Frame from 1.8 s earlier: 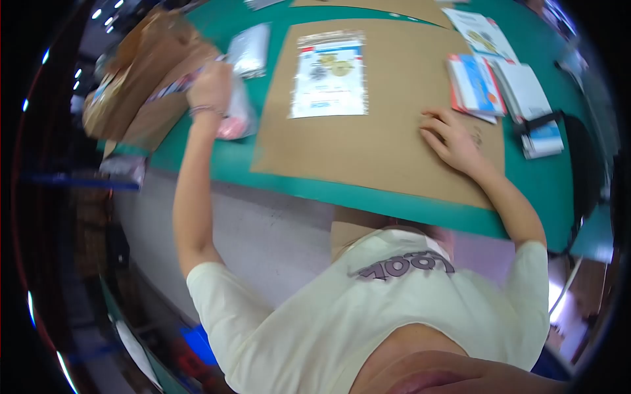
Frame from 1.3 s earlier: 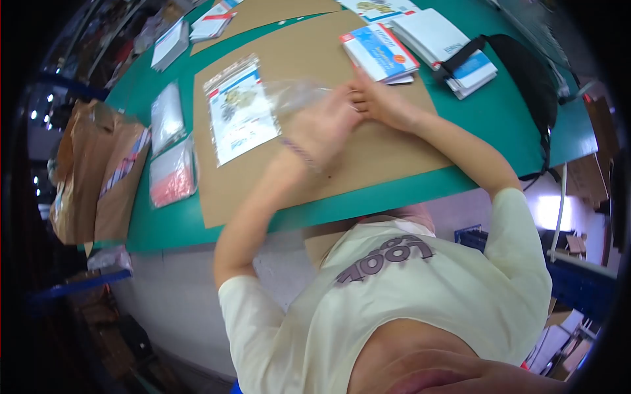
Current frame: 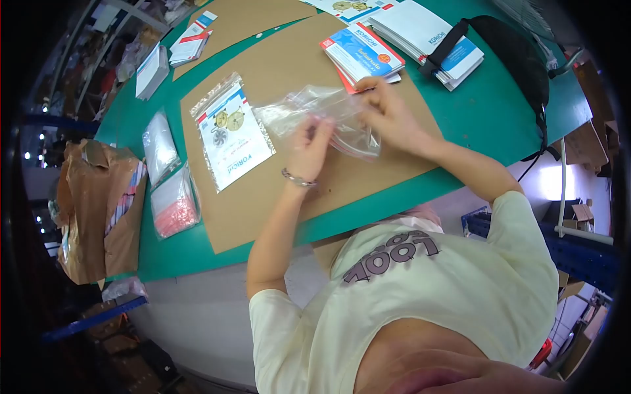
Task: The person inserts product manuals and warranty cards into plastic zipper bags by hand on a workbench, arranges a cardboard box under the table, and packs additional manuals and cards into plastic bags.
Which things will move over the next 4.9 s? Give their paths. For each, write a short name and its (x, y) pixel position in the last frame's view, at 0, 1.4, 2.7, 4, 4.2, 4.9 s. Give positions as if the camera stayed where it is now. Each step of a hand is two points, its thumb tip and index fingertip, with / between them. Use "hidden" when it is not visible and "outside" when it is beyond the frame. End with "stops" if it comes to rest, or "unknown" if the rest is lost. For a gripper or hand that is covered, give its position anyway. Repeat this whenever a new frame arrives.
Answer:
clear zipper bag: (317, 116) (348, 110) (281, 106) (237, 109) (237, 108) (219, 127)
white product manual with blue stripe: hidden hidden (351, 4) (313, 121) (313, 122) (286, 118)
blue and red warranty card: hidden hidden hidden (350, 47) (353, 48) (290, 112)
left hand: (327, 121)/(325, 124) (354, 133)/(347, 142) (309, 132)/(307, 122) (281, 125)/(288, 126) (283, 126)/(290, 126) (270, 122)/(275, 115)
right hand: (356, 112)/(356, 87) (364, 132)/(371, 132) (368, 6)/(379, 3) (356, 74)/(363, 48) (363, 75)/(367, 57) (306, 97)/(303, 68)

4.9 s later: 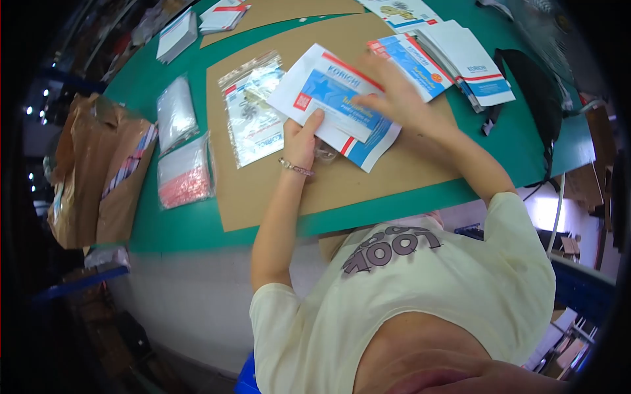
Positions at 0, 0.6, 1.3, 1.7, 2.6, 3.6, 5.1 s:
clear zipper bag: (262, 100) (246, 127) (239, 106) (245, 99) (277, 43) (275, 27) (254, 75)
white product manual with blue stripe: (333, 106) (382, 110) (339, 115) (339, 139) (344, 118) (341, 98) (325, 99)
blue and red warranty card: (340, 101) (385, 104) (333, 104) (332, 128) (339, 99) (336, 84) (329, 104)
left hand: (318, 107)/(322, 101) (290, 108)/(282, 95) (282, 91)/(280, 93) (292, 77)/(292, 76) (307, 94)/(310, 90) (294, 87)/(284, 72) (278, 91)/(285, 86)
right hand: (359, 91)/(362, 63) (406, 95)/(398, 80) (348, 97)/(340, 86) (341, 118)/(335, 114) (357, 90)/(354, 69) (360, 76)/(355, 61) (373, 74)/(357, 82)

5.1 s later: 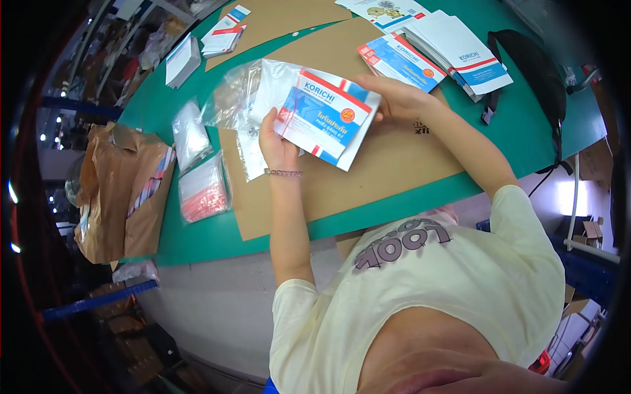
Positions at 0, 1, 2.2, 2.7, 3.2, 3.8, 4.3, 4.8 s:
clear zipper bag: (251, 97) (259, 129) (307, 86) (337, 69) (367, 104) (368, 156) stops
white product manual with blue stripe: (317, 111) (323, 138) (316, 90) (338, 72) (359, 112) (366, 164) stops
blue and red warranty card: (322, 115) (326, 141) (313, 93) (326, 75) (344, 123) (382, 187) stops
left hand: (275, 109)/(282, 103) (303, 106)/(294, 93) (337, 111)/(338, 107) (344, 107)/(345, 103) (339, 84)/(312, 53) (327, 94)/(329, 91) (304, 100)/(309, 101) (315, 101)/(319, 99)
right hand: (355, 82)/(344, 90) (342, 124)/(345, 126) (358, 105)/(361, 95) (366, 86)/(369, 91) (389, 92)/(376, 94) (391, 88)/(382, 73) (393, 85)/(392, 93) (395, 87)/(394, 96)

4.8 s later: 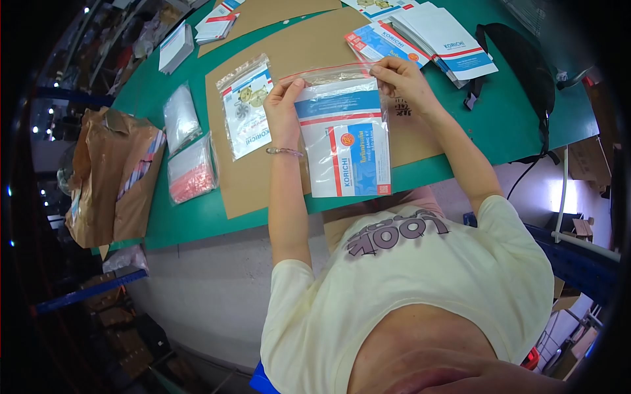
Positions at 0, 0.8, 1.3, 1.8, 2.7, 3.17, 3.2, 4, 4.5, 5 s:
clear zipper bag: (343, 132) (350, 143) (363, 148) (360, 122) (234, 107) stops
white product manual with blue stripe: (343, 139) (350, 146) (362, 151) (360, 126) (233, 110) stops
blue and red warranty card: (359, 160) (362, 163) (377, 173) (373, 150) (242, 113) stops
left hand: (298, 81)/(303, 79) (315, 87)/(313, 82) (319, 88)/(322, 88) (306, 78)/(314, 73) (194, 172)/(183, 172) (175, 179)/(161, 182) (173, 182)/(160, 187) (169, 193)/(166, 191) stops
right hand: (374, 68)/(374, 77) (323, 90)/(323, 81) (350, 88)/(350, 83) (399, 83)/(389, 68) (301, 79)/(301, 74) (282, 94)/(279, 91) (276, 99)/(272, 96) (208, 175)/(202, 157) (201, 169)/(194, 154) (200, 159)/(195, 154)

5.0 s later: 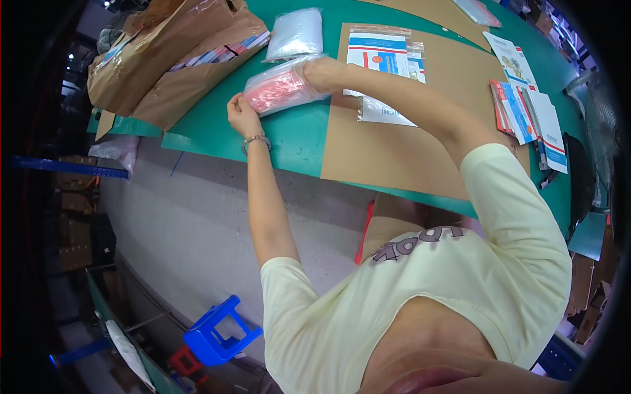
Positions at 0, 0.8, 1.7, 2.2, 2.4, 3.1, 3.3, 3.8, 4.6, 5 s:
stack of red-edged zipper bags: (282, 88) (360, 37) (446, 58) (458, 61) stops
clear plastic outer wrapper: (281, 87) (280, 74) (277, 83) (297, 82) stops
clear zipper bag: hidden hidden hidden hidden hidden (496, 38) (517, 131) (518, 138) (504, 122) (499, 119)
left hand: (241, 98)/(242, 95) (238, 102)/(238, 99) (242, 95)/(232, 97) (467, 68)/(464, 61) (480, 74)/(468, 61) (500, 48)/(499, 47) (523, 157)/(529, 149) (500, 121)/(495, 120) (504, 133)/(504, 139) (502, 139)/(495, 141)
right hand: (312, 82)/(308, 75) (400, 30)/(391, 23) (473, 78)/(476, 62) (520, 116)/(520, 109) (517, 141)/(517, 135) (539, 136)/(535, 127) (536, 134)/(525, 127) (555, 137)/(550, 133) (507, 148)/(509, 135) (509, 153)/(506, 144)

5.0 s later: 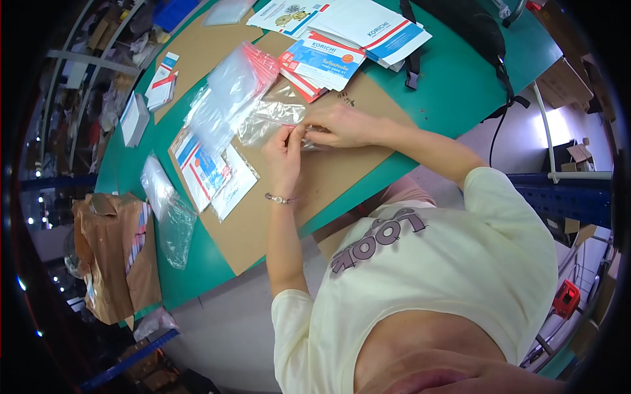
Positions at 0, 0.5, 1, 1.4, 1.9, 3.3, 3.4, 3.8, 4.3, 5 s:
clear zipper bag: (274, 120) (294, 115) (261, 130) (289, 123) (273, 177) (245, 136) (241, 127) (271, 134) (268, 126) (249, 130)
white product manual with blue stripe: hidden hidden (381, 25) (348, 12) (276, 126) (294, 77) (298, 81) (345, 92) (354, 129) (333, 151)
blue and red warranty card: hidden hidden hidden hidden (315, 61) (299, 63) (302, 66) (355, 91) (361, 129) (329, 144)
left hand: (299, 127)/(301, 132) (299, 134)/(297, 140) (253, 132)/(257, 128) (305, 121)/(307, 120) (265, 134)/(267, 125) (207, 130)/(197, 119) (223, 131)/(210, 114) (287, 153)/(276, 126) (283, 117)/(282, 110) (281, 102)/(280, 100)
right hand: (311, 136)/(305, 128) (325, 89)/(331, 91) (370, 57)/(377, 33) (379, 28)/(374, 22) (347, 79)/(333, 65) (311, 59)/(310, 53) (316, 58)/(317, 48) (371, 80)/(368, 69) (372, 123)/(368, 105) (335, 133)/(326, 123)

